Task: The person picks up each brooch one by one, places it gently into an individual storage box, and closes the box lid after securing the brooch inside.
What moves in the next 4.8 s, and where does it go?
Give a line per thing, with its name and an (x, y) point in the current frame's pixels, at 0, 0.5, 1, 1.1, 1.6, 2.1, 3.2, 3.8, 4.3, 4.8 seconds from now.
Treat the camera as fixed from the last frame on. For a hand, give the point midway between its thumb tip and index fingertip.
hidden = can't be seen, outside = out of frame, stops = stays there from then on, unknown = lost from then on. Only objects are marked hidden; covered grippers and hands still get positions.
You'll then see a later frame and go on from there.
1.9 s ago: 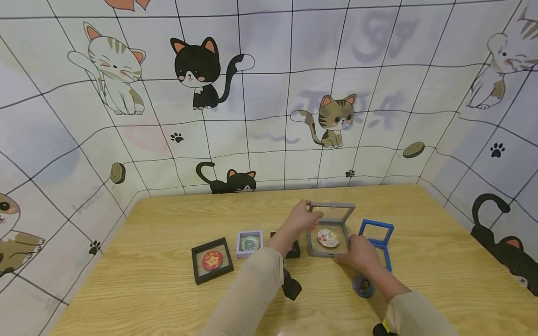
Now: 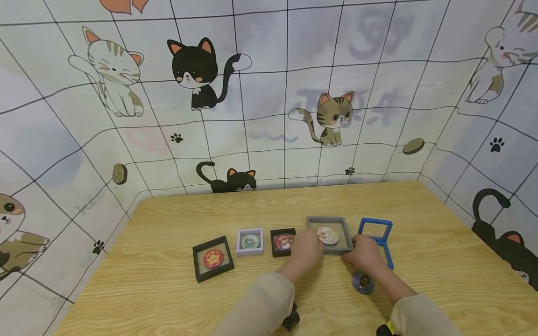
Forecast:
round blue brooch: (362, 283) (362, 283) (362, 283) (362, 283) (362, 283) (362, 283) (363, 279) (367, 273) (374, 258) (374, 250)
left hand: (321, 246) (325, 246) (324, 247) (323, 247) (320, 250) (335, 269) (357, 281) (360, 274) (367, 263) (369, 255)
right hand: (351, 255) (349, 255) (348, 255) (348, 255) (350, 257) (366, 265) (373, 286) (377, 278) (384, 265) (385, 256)

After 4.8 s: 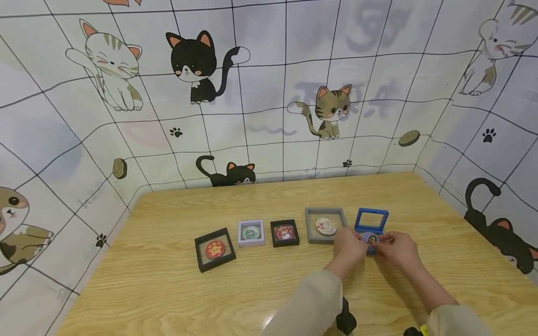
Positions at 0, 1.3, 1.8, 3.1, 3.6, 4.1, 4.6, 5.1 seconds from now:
left hand: (366, 244) (371, 247) (370, 245) (369, 245) (363, 227) (366, 218) (367, 224) (368, 235)

